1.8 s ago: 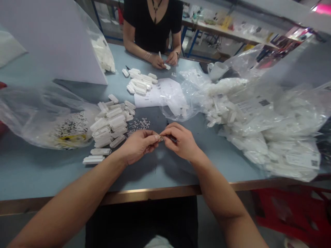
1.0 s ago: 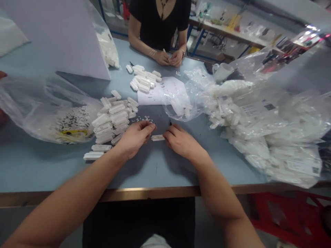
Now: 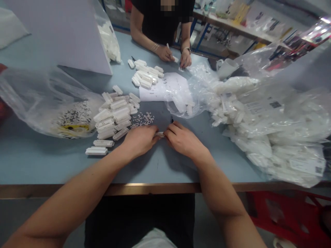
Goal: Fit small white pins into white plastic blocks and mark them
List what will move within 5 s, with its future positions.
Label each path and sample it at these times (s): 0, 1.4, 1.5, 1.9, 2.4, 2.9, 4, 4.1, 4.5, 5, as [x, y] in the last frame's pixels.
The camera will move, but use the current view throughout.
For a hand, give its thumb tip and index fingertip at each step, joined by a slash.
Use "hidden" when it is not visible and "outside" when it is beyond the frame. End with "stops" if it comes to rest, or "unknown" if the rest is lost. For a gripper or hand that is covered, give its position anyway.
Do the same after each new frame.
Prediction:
black pen-like tool: [172, 121] [172, 121] [172, 121] [172, 121] [172, 121] [172, 121] [185, 115] [182, 116] [179, 123] [177, 125]
left hand: [159, 136]/[155, 134] [158, 136]/[154, 135] [158, 136]/[154, 135] [159, 135]/[154, 134] [156, 137]/[152, 135] [155, 137]/[154, 134] [142, 125]/[152, 119] [142, 125]/[152, 118] [142, 126]/[153, 117] [154, 129]/[159, 124]
right hand: [168, 136]/[168, 137] [170, 140]/[167, 138] [170, 139]/[166, 136] [167, 139]/[164, 138] [165, 138]/[159, 134] [171, 127]/[165, 124] [180, 115]/[177, 114] [180, 115]/[175, 115] [170, 123]/[172, 125] [169, 125]/[171, 127]

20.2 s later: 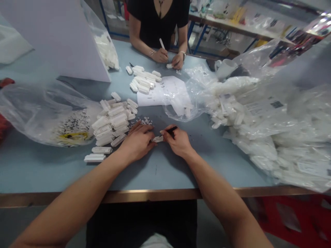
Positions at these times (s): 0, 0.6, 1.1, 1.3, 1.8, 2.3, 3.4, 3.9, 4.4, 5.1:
right hand: [161, 130]/[163, 134] [159, 133]/[160, 134] [160, 132]/[160, 134] [159, 132]/[161, 135] [159, 132]/[160, 134] [158, 133]/[159, 135] [157, 133]/[158, 135] [155, 135]/[157, 137] [157, 133]/[157, 136] [159, 133]/[159, 135]

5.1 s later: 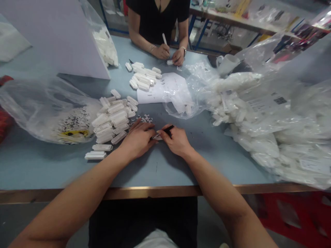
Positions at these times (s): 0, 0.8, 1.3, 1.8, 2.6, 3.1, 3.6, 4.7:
black pen-like tool: [168, 130] [167, 130] [166, 131] [168, 129] [166, 131] [165, 132] [174, 126] [178, 123]
right hand: [159, 130]/[159, 132] [158, 131]/[158, 133] [157, 132]/[158, 134] [158, 131]/[158, 132] [156, 131]/[157, 134] [155, 133]/[156, 134] [166, 126]/[168, 130] [169, 122]/[172, 127]

